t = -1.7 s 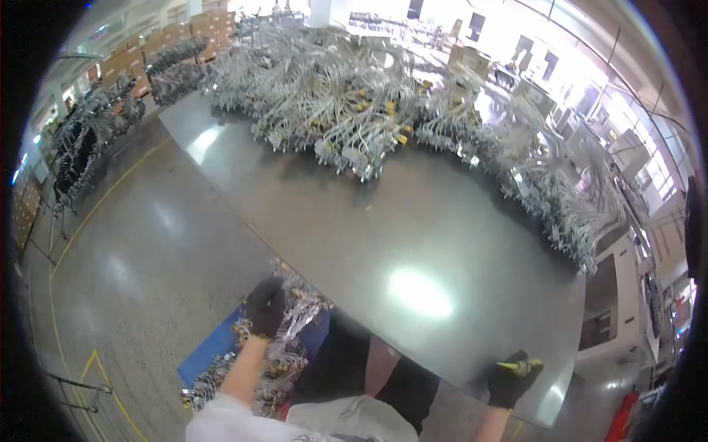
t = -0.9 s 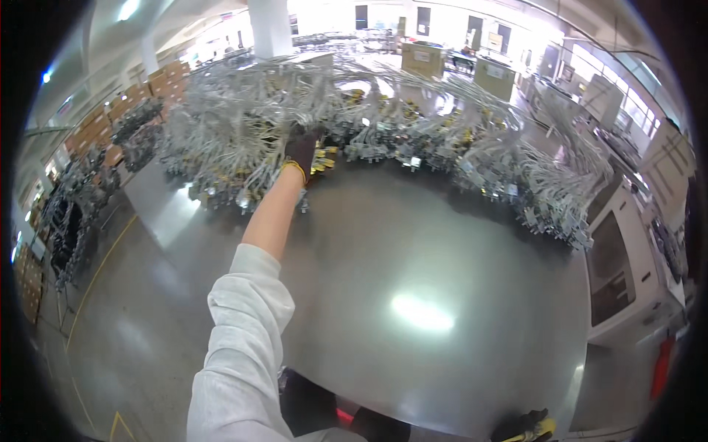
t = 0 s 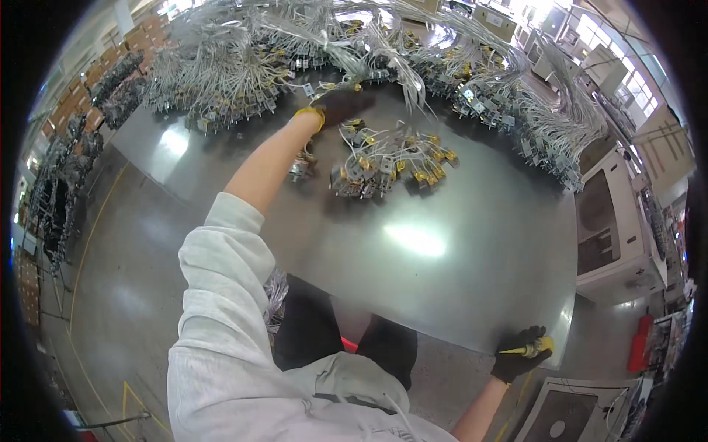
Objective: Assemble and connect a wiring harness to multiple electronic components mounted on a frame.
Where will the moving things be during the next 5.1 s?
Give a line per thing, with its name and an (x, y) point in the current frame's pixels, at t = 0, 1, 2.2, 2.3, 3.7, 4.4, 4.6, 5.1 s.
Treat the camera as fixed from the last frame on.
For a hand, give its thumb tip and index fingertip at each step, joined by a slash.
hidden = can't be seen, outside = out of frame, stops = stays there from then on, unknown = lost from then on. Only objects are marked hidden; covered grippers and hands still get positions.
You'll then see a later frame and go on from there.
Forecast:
bundle of white-wired solenoids: (389, 155) (408, 170) (403, 166) (404, 166) (390, 165) stops
bundle of white-wired solenoids: (310, 127) (324, 126) (324, 126) (324, 126) (321, 113) stops
left hand: (366, 114)/(366, 108) (348, 195)/(378, 159) (380, 185)/(391, 173) (377, 189)/(392, 170) (335, 144)/(330, 132) (358, 153)/(357, 141) (359, 146)/(359, 142) (355, 136)/(356, 140)

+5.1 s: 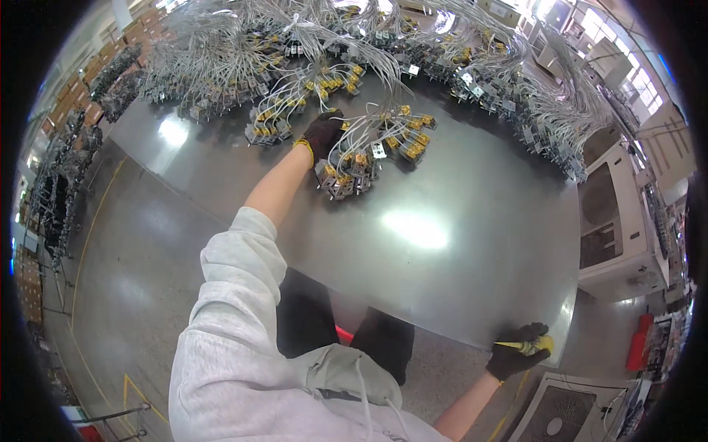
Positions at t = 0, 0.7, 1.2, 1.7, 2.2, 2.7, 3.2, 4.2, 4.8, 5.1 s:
bundle of white-wired solenoids: (372, 145) (385, 154) (426, 180) (446, 227) (437, 185) (393, 208) (386, 240) (395, 234) (400, 241) (406, 245)
left hand: (342, 118)/(343, 122) (363, 164)/(370, 141) (401, 197)/(405, 176) (455, 163)/(488, 131) (331, 172)/(312, 163) (369, 327)/(367, 317) (359, 317)/(360, 298) (399, 321)/(408, 296) (297, 265)/(291, 247) (305, 261)/(289, 238)
right hand: (546, 351)/(547, 327) (549, 351)/(549, 328) (546, 349)/(545, 325) (547, 350)/(544, 328) (546, 356)/(545, 330) (534, 348)/(535, 326) (541, 335)/(540, 318) (366, 341)/(378, 325) (362, 331)/(366, 319) (387, 328)/(381, 314)

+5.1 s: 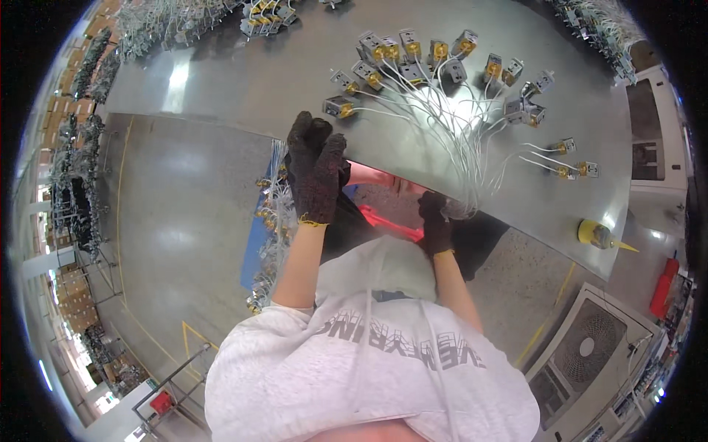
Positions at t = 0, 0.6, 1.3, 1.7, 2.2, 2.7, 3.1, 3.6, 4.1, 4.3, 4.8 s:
bundle of white-wired solenoids: (451, 119) (447, 115) (444, 117) (447, 118) (438, 113) (435, 111) (437, 113) (437, 113) (441, 115) stops
left hand: (339, 142)/(315, 118) (386, 71)/(360, 34) (361, 69)/(342, 36) (365, 78)/(341, 51) (410, 64)/(409, 20) (414, 52)/(402, 24) (413, 80)/(393, 57) (402, 96)/(405, 65) (405, 83)/(407, 53) (392, 68)/(383, 55) (390, 96)/(397, 61)
right hand: (437, 215)/(430, 199) (418, 199)/(416, 195) (414, 196)/(414, 193) (422, 198)/(424, 194) (413, 199)/(416, 194) (412, 202)/(419, 189) (409, 201)/(419, 189) (413, 199)/(418, 191) (416, 198)/(420, 191) stops

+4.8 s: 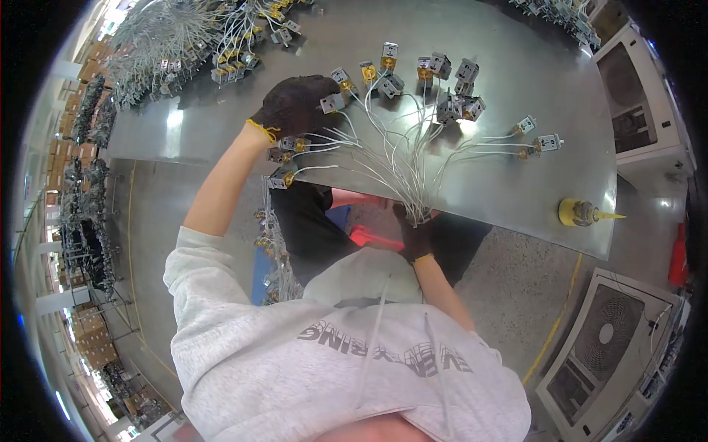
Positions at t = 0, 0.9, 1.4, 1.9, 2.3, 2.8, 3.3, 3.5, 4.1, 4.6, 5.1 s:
bundle of white-wired solenoids: (407, 128) (404, 124) (404, 129) (400, 126) (400, 126) (397, 130) (397, 131) (394, 130) (397, 128) (377, 125) (383, 116)
left hand: (337, 120)/(338, 87) (322, 112)/(306, 74) (310, 125)/(284, 113) (310, 110)/(283, 102) (282, 111)/(264, 96) (279, 197)/(266, 189) (258, 189)/(237, 186) (281, 140)/(253, 123) (316, 167)/(301, 154) (375, 141)/(421, 138) (389, 144)/(422, 137)
right hand: (395, 210)/(402, 202) (376, 217)/(378, 216) (373, 217)/(378, 225) (371, 220)/(376, 219) (371, 219)/(374, 218) (370, 220)/(370, 220) (369, 221)/(373, 219) (371, 228)/(376, 220) (367, 229)/(372, 226) (400, 238)/(407, 223) (386, 60)/(413, 37)

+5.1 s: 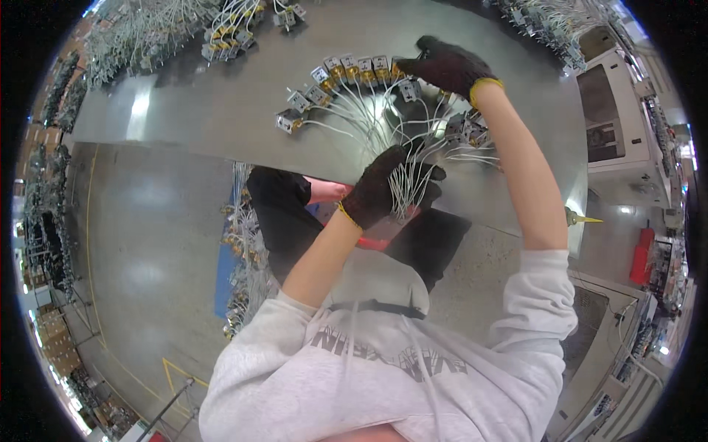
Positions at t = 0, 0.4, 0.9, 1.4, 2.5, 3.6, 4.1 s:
bundle of white-wired solenoids: (393, 119) (391, 116) (386, 116) (384, 117) (384, 116) (378, 116) (379, 113)
left hand: (399, 146)/(428, 143) (396, 148)/(422, 141) (398, 145)/(426, 140) (399, 148)/(425, 143) (408, 151)/(435, 150) (430, 156)/(426, 170) (430, 152)/(426, 168)
right hand: (406, 66)/(429, 47) (422, 64)/(427, 56) (394, 60)/(408, 33) (417, 70)/(419, 43) (418, 86)/(422, 49) (394, 81)/(394, 58) (357, 84)/(332, 40)

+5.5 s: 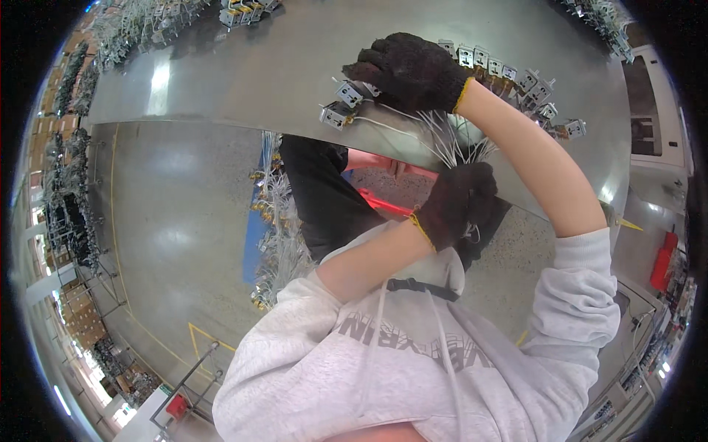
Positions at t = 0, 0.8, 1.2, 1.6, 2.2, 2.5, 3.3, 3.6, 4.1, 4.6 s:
bundle of white-wired solenoids: (448, 127) (470, 104) (474, 103) (476, 103) (457, 119) stops
left hand: (484, 169)/(481, 189) (491, 182)/(488, 198) (476, 170)/(489, 177) (475, 158)/(488, 162) (477, 165)/(491, 176) (459, 151)/(483, 143) (451, 140)/(480, 140) (453, 141)/(482, 140) (457, 143)/(484, 140) (473, 156)/(490, 152)
right hand: (378, 94)/(351, 69) (357, 126)/(338, 94) (356, 129)/(333, 99) (358, 126)/(330, 98) (546, 109)/(546, 96) (556, 133)/(561, 119) (532, 105)/(533, 84) (536, 96)/(531, 92) (510, 99)/(519, 83) (502, 94)/(517, 66)

